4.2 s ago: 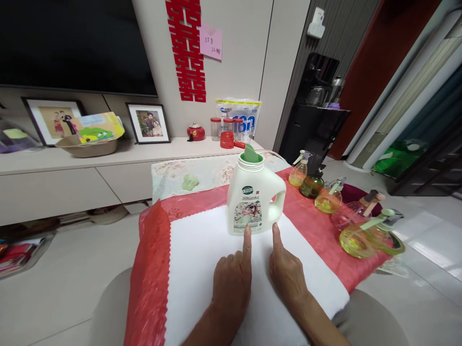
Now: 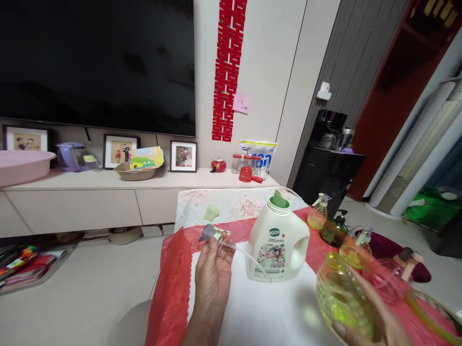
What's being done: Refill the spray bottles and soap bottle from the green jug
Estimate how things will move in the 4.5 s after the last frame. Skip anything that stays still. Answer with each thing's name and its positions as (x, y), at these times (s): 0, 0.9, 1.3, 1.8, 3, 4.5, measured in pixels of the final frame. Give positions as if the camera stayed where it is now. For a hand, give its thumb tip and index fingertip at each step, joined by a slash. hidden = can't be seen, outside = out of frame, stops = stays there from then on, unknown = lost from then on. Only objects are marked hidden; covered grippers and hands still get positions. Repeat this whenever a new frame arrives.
yellow ribbed spray bottle body: (344, 299) (311, 202) (309, 201) (309, 199) (305, 193) (309, 176)
grey and pale green spray head with tube: (215, 235) (224, 240) stops
left hand: (216, 235)/(217, 233) (228, 244)/(226, 242) stops
right hand: (337, 312)/(344, 265) (313, 209)/(304, 182) (312, 207)/(300, 180) (319, 203)/(298, 181) (320, 188)/(292, 180) (307, 184)/(285, 180)

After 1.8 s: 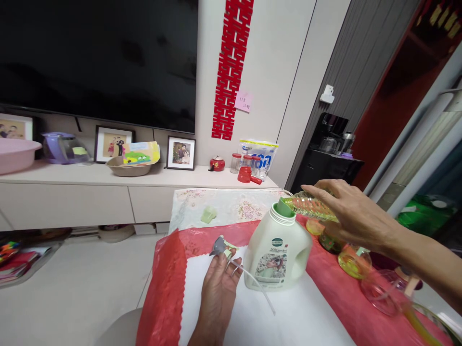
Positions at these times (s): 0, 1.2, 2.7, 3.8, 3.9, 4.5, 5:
yellow ribbed spray bottle body: (314, 208) (311, 202) (317, 185) (312, 331) (308, 329) (281, 304) (272, 298)
grey and pale green spray head with tube: (224, 250) (224, 250) (225, 249) (231, 253) (236, 256) (232, 256) (223, 253)
left hand: (228, 253)/(226, 251) (227, 253)/(225, 250) (228, 255)/(227, 251) (236, 263)/(235, 254) (241, 269)/(240, 256) (241, 274)/(241, 260) (232, 264)/(232, 262)
right hand: (326, 214)/(305, 189) (328, 198)/(298, 188) (316, 194)/(292, 188) outside/(312, 296) outside/(307, 292) (284, 328)/(291, 280) (282, 317)/(293, 268)

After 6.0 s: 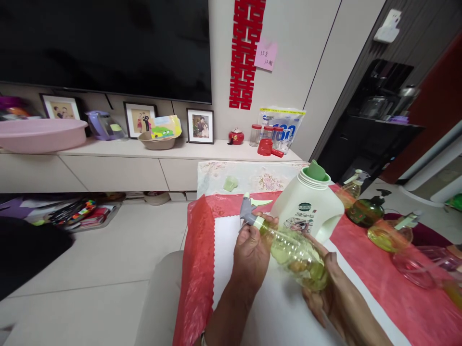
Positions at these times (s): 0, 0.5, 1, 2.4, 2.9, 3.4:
yellow ribbed spray bottle body: (296, 256) (296, 264) (295, 269) (260, 189) (257, 186) (259, 185)
grey and pale green spray head with tube: (250, 211) (251, 212) (253, 211) (256, 162) (256, 164) (259, 164)
left hand: (257, 224)/(255, 224) (258, 225)/(259, 218) (258, 227)/(260, 218) (257, 173)/(255, 168) (254, 175)/(253, 169) (254, 186)/(247, 174)
right hand: (323, 252)/(309, 239) (321, 253)/(299, 243) (322, 256)/(295, 251) unknown

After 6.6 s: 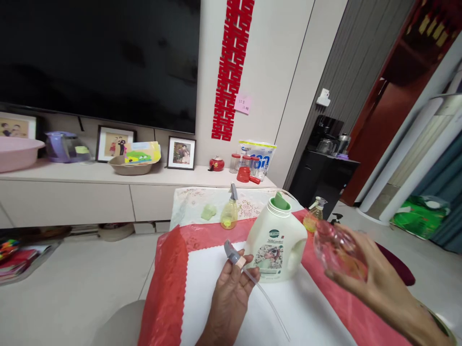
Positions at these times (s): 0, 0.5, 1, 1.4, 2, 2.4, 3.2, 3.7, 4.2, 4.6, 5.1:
pink clear spray bottle body: (339, 252) (311, 204) (306, 199) (302, 194) (302, 183) (302, 179) (332, 223) (328, 301) (313, 328) (292, 308) (280, 303)
grey and peach spray head with tube: (234, 256) (233, 255) (233, 255) (234, 256) (235, 255) (235, 255) (229, 256) (218, 250) (220, 250) (241, 256) (241, 255)
left hand: (241, 264)/(241, 254) (239, 264)/(237, 254) (238, 262)/(237, 254) (240, 263)/(237, 254) (239, 263)/(237, 256) (240, 263)/(238, 255) (238, 261)/(237, 254) (228, 256)/(229, 248) (230, 255)/(229, 248) (247, 268)/(249, 258) (246, 267)/(249, 257)
right hand: (326, 255)/(332, 219) (314, 213)/(308, 185) (316, 204)/(299, 183) (319, 193)/(291, 182) (307, 184)/(284, 180) (305, 182)/(283, 179) (323, 235)/(330, 202) (338, 311)/(323, 270) outside/(311, 295) (287, 328)/(293, 279) (275, 318)/(281, 278)

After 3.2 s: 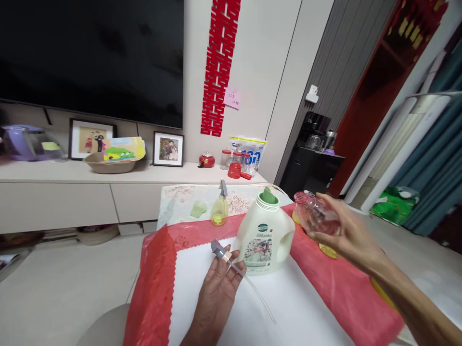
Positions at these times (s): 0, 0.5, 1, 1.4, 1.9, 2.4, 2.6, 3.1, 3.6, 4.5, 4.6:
pink clear spray bottle body: (318, 215) (314, 288) (299, 314) (279, 298) (266, 295) (261, 296) (257, 293) (256, 301) (250, 300) (251, 307) (253, 307)
grey and peach spray head with tube: (221, 252) (211, 248) (212, 249) (229, 254) (226, 254) (226, 252) (220, 250) stops
left hand: (227, 257)/(227, 250) (217, 252)/(219, 244) (219, 251)/(219, 244) (236, 263)/(238, 253) (234, 263)/(238, 252) (232, 263)/(236, 254) (226, 259)/(228, 250) (225, 260)/(231, 250) (223, 257)/(224, 253) (222, 258)/(230, 255) (223, 259)/(231, 256)
right hand: (310, 227)/(317, 195) (322, 297)/(310, 260) (300, 335)/(298, 284) (275, 318)/(281, 271) (263, 309)/(269, 271) (267, 294)/(272, 268) (258, 315)/(274, 269) (277, 292)/(266, 274) (268, 319)/(285, 272) (246, 335)/(267, 287) (265, 314)/(267, 284)

